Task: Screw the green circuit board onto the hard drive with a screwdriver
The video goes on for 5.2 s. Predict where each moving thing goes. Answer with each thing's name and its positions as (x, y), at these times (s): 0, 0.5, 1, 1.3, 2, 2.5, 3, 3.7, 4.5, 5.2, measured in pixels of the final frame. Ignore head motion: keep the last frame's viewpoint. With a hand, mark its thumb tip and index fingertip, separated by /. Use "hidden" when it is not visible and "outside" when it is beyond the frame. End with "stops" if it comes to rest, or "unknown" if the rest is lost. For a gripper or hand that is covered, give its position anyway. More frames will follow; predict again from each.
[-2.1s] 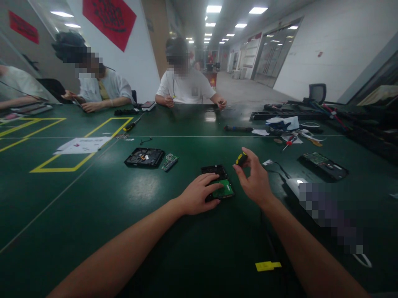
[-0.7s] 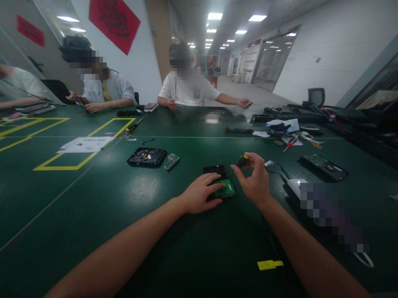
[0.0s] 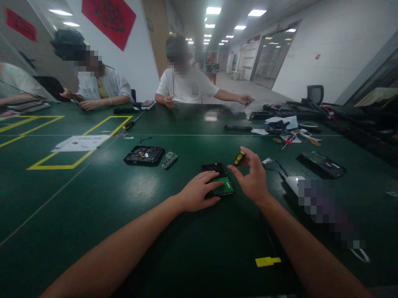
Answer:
right hand: (232, 166)/(241, 147) (233, 165)/(241, 146) (233, 166)/(241, 147) (234, 166)/(244, 145) (231, 167)/(243, 145) (230, 168)/(241, 145) (233, 166)/(241, 145) (233, 167)/(241, 145) (232, 170)/(239, 150) (237, 154)/(236, 150)

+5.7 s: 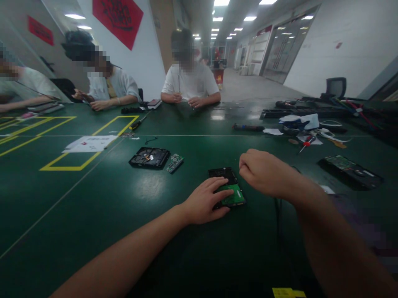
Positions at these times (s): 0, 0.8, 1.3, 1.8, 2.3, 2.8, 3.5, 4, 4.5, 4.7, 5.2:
right hand: (243, 164)/(244, 170) (246, 168)/(248, 166) (247, 167)/(252, 166) (249, 167)/(253, 167) (245, 166)/(250, 166) (247, 171)/(246, 170) (248, 170)/(243, 165) (248, 174)/(242, 169) (248, 173)/(243, 164) (249, 169)/(250, 166) (248, 171)/(250, 168)

